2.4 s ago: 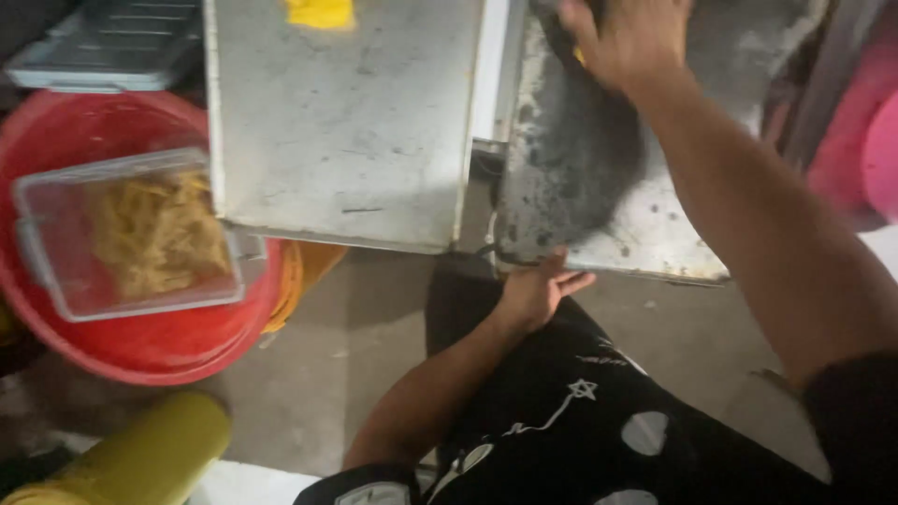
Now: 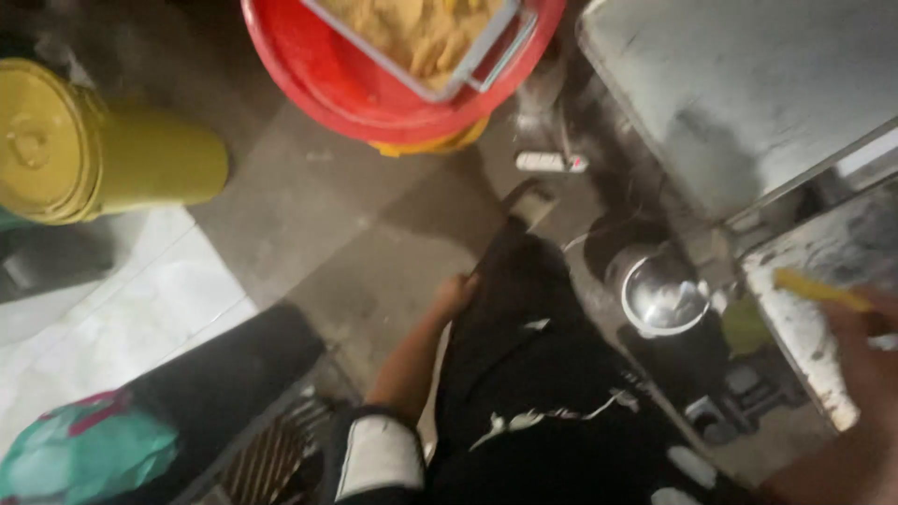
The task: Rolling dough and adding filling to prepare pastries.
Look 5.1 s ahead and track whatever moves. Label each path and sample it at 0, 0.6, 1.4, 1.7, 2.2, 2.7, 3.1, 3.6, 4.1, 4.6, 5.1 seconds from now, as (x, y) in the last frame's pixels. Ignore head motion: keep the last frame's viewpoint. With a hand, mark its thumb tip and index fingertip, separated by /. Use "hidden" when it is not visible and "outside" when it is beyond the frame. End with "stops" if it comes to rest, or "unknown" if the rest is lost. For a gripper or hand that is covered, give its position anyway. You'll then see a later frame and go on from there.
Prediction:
yellow dough piece: hidden hidden outside outside outside outside outside outside outside outside (866, 429)
left hand: (482, 278)/(475, 276) (374, 268)/(372, 259) (461, 241)/(459, 241) (641, 84)/(659, 44) outside outside (786, 16)/(781, 45) (803, 315)/(836, 302) (791, 364)/(827, 358) (819, 379)/(847, 371) (775, 351)/(788, 338)

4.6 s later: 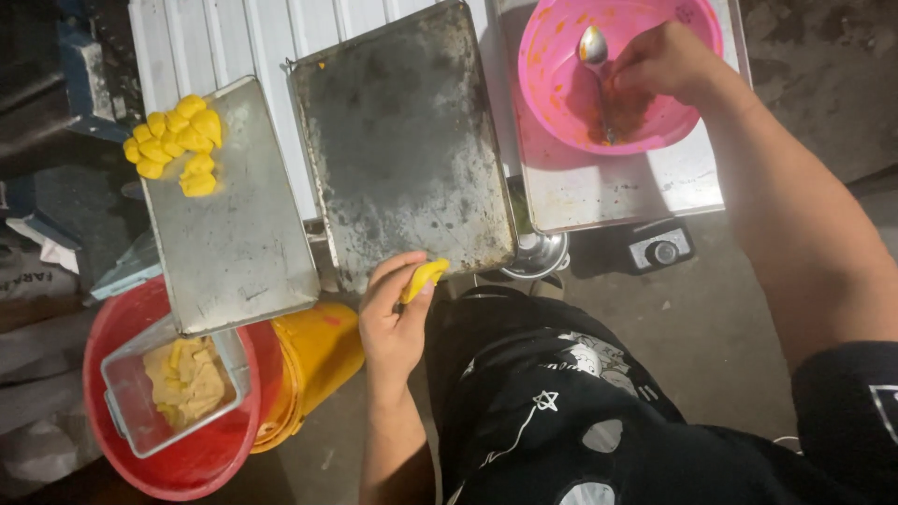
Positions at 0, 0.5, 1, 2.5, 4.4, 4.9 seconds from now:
yellow dough piece: (424, 279) (430, 292) (486, 293) (211, 344) (343, 221) (321, 201)
pinch of orange filling: hidden hidden (510, 283) (250, 312) hidden hidden
left hand: (430, 281)/(425, 263) (429, 287)/(425, 271) (480, 275)/(496, 247) (256, 349)/(236, 281) (389, 264)/(378, 225) (347, 338)/(344, 322)
right hand: (622, 84)/(618, 74) (639, 77)/(627, 68) (526, 281)/(522, 267) (277, 357)/(253, 287) (304, 183)/(334, 176) (337, 155)/(331, 152)

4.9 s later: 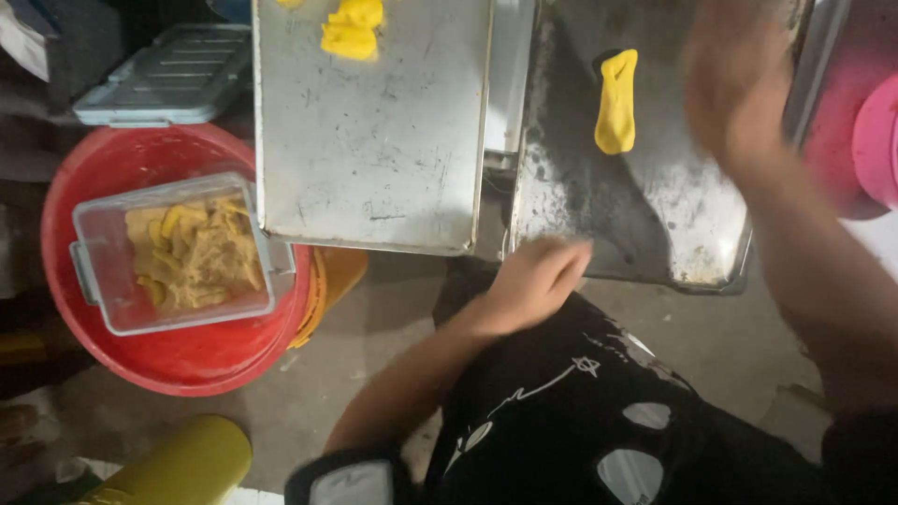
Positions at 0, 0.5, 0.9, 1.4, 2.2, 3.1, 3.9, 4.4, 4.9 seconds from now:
yellow dough piece: (616, 102) (599, 110) (597, 132) (598, 140) (586, 159) (601, 96) (597, 179) (602, 122) (590, 195)
left hand: (584, 261)/(586, 243) (547, 264)/(558, 267) (546, 267)/(559, 263) (550, 267)/(561, 263) (547, 265)/(560, 265) (555, 280)/(576, 283) (557, 280)/(566, 269) (549, 283)/(554, 274) (527, 315)/(542, 318)
right hand: (692, 58)/(689, 51) (581, 209)/(589, 176) (613, 106)/(608, 82) (619, 136)/(602, 115) (604, 163)/(589, 150) (586, 73)/(608, 54) (534, 201)/(567, 142) (551, 89)/(574, 76) (644, 213)/(665, 171)

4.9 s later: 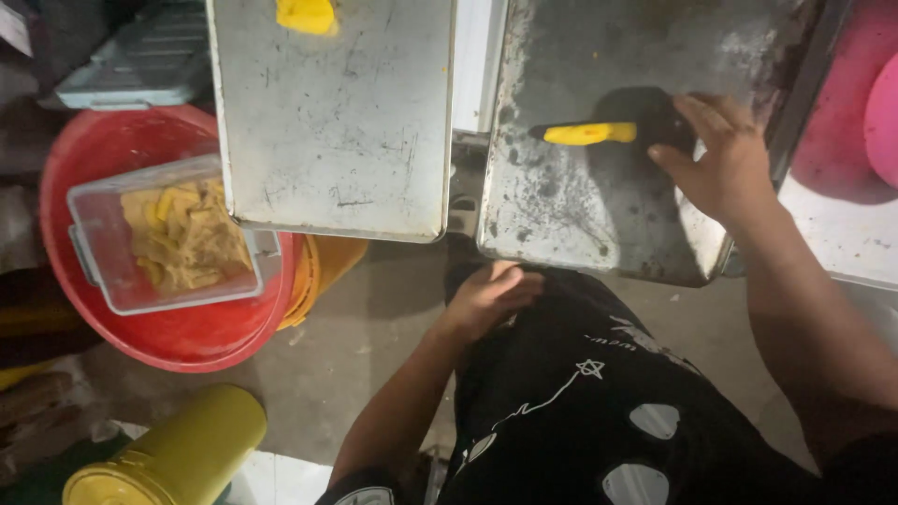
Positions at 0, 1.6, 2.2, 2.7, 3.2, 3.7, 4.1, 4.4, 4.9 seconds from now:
yellow dough piece: (589, 133) (499, 278) hidden hidden hidden hidden hidden hidden hidden
yellow dough piece: (305, 15) (305, 15) (305, 15) (305, 15) (305, 15) (305, 15) (404, 61) (456, 177) (452, 258)
left hand: (518, 269)/(534, 271) (465, 431)/(464, 429) (421, 472)/(423, 468) (445, 483)/(436, 485) (305, 404)/(292, 404) (384, 185)/(352, 160) (400, 142)/(387, 126) (351, 284)/(391, 244) (441, 330)/(472, 316)
right hand: (650, 153)/(678, 102) (506, 280)/(501, 256) unknown

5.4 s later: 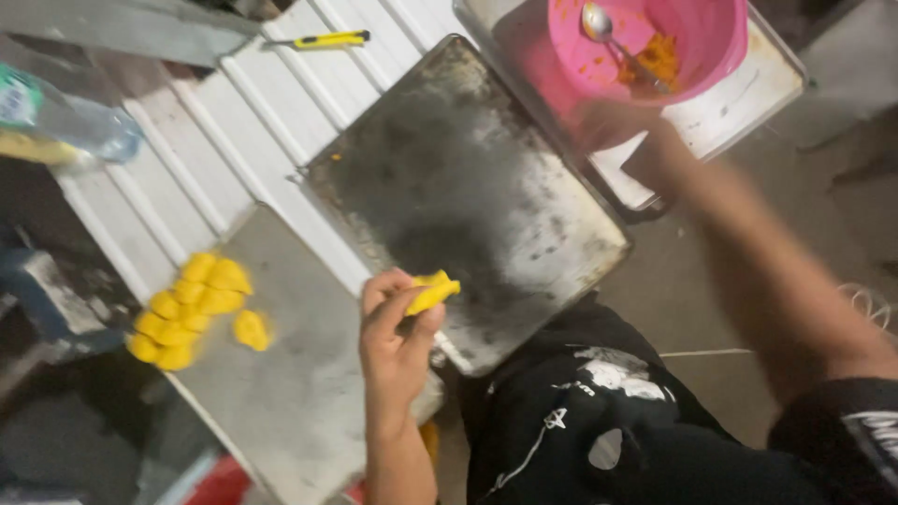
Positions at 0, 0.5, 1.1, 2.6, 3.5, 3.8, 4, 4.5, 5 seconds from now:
yellow dough piece: (432, 292) (501, 229) (504, 224) (499, 277) (538, 239) (486, 193) (485, 202) (471, 171) (476, 183)
pinch of orange filling: hidden (671, 20) hidden (494, 330) hidden hidden hidden hidden hidden
left hand: (439, 297)/(430, 280) (537, 209)/(535, 192) (541, 201)/(540, 188) (491, 361)/(486, 290) (535, 268)/(550, 248) (483, 194)/(499, 184) (490, 143)/(470, 106) (488, 110)/(449, 75) (549, 225)/(507, 188)
right hand: (590, 157)/(577, 119) (676, 24)/(646, 21) (655, 28)/(624, 20) (566, 347)/(540, 296) (559, 289)/(560, 266) (549, 217)/(549, 182) (537, 193)/(539, 169) (539, 172)/(537, 161) (429, 185)/(450, 168)

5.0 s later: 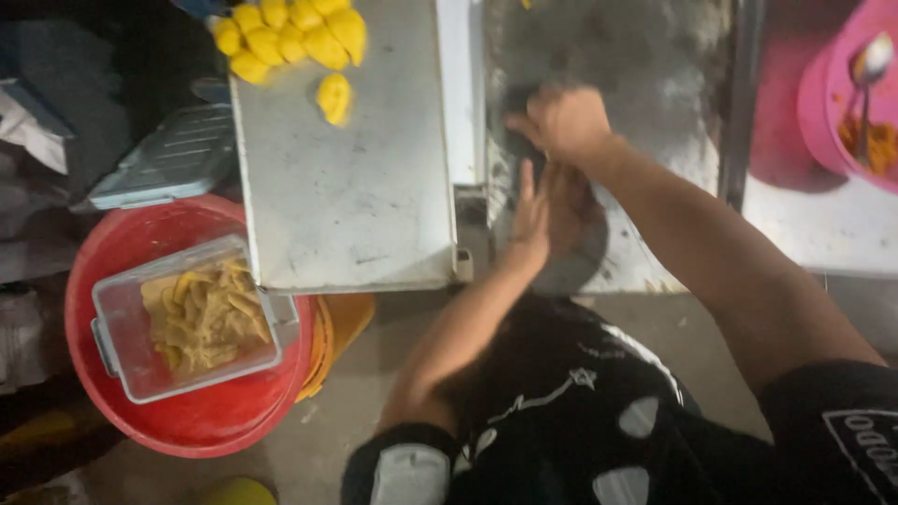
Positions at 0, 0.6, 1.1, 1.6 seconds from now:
yellow dough piece: (560, 133) (563, 146) (556, 151) (552, 162)
left hand: (602, 206)/(582, 153) (542, 257)/(536, 235) (499, 290)/(506, 289) (498, 293)/(502, 290)
right hand: (517, 111)/(543, 107) (604, 112)/(594, 83) (545, 232)/(549, 199) (560, 128)/(556, 112)

